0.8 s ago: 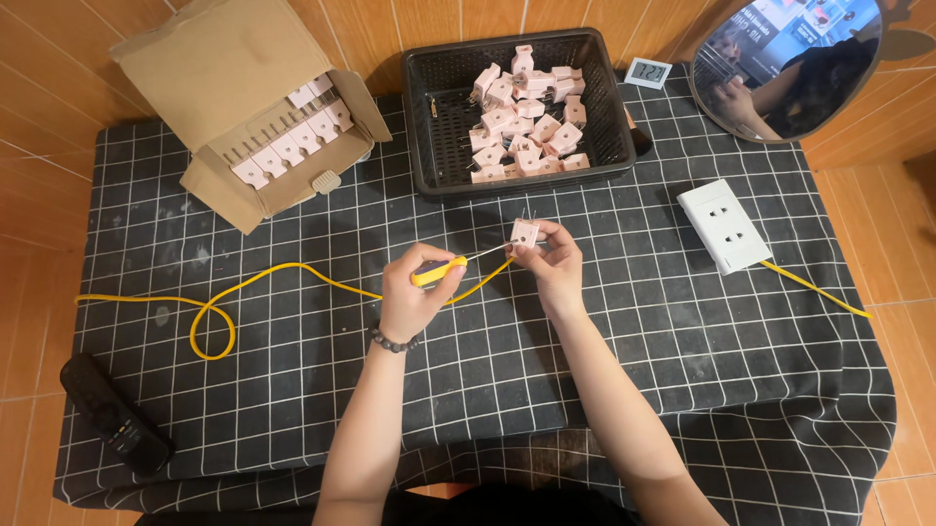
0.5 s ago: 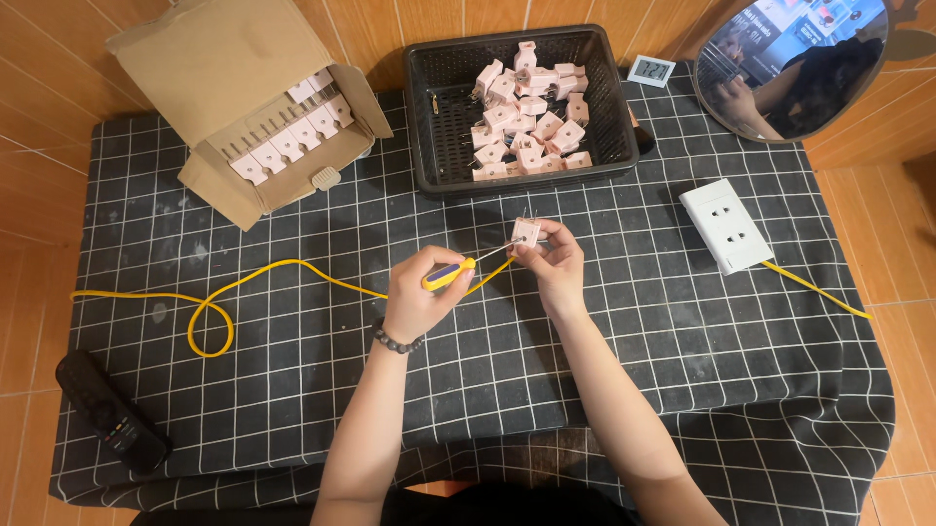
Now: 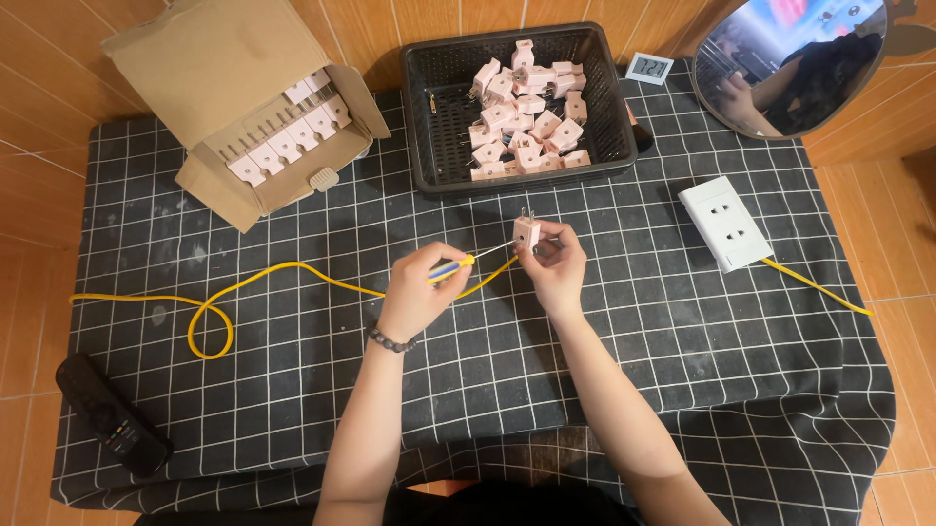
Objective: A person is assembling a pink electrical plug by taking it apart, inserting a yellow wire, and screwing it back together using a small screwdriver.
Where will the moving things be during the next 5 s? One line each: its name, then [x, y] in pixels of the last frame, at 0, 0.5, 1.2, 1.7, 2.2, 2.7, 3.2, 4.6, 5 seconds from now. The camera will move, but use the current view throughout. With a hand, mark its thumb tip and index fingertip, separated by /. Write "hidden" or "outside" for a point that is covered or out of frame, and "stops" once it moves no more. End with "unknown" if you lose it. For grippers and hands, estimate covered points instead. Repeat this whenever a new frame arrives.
small yellow-handled screwdriver: [467, 262] [465, 262] [461, 259] [463, 261] [461, 254] [464, 254] [469, 255] [148, 417] [143, 414]
left hand: [470, 267]/[465, 258] [457, 251]/[457, 253] [453, 250]/[452, 232] [445, 243]/[444, 230] [460, 257]/[464, 233] [461, 258]/[465, 233] [456, 261]/[477, 255] [153, 413]/[113, 407] [151, 407]/[109, 407]

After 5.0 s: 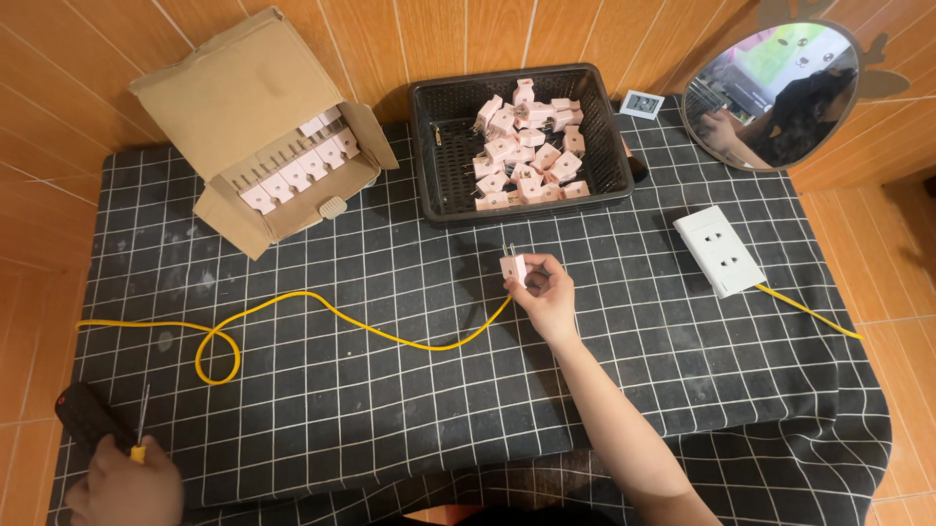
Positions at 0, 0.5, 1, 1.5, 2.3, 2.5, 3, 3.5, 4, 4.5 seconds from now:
pink electrical plug: [513, 269] [540, 245] [547, 241] [541, 245] [531, 253] [529, 254] [525, 257] [529, 258] [527, 265] [556, 283]
small yellow-handled screwdriver: [139, 447] [385, 314] [488, 283] [484, 288] [472, 286] [474, 290] [475, 288] [455, 281] [358, 266] [362, 262]
yellow wire: [306, 294] [310, 290] [319, 280] [317, 279] [309, 279] [309, 282] [312, 284] [310, 286] [298, 286] [310, 296]
left hand: [147, 440]/[105, 439] [402, 327]/[388, 300] [489, 296]/[488, 279] [484, 295]/[480, 283] [472, 293]/[473, 279] [474, 295]/[479, 281] [473, 297]/[483, 280] [454, 288]/[459, 268] [360, 257]/[355, 243] [529, 325]/[526, 289]
right hand: [507, 280]/[520, 263] [534, 254]/[537, 242] [541, 251]/[542, 241] [534, 257]/[538, 241] [521, 268]/[537, 258] [521, 268]/[535, 257] [521, 269]/[531, 258] [519, 269]/[531, 255] [536, 269]/[527, 248] [564, 293]/[547, 258]

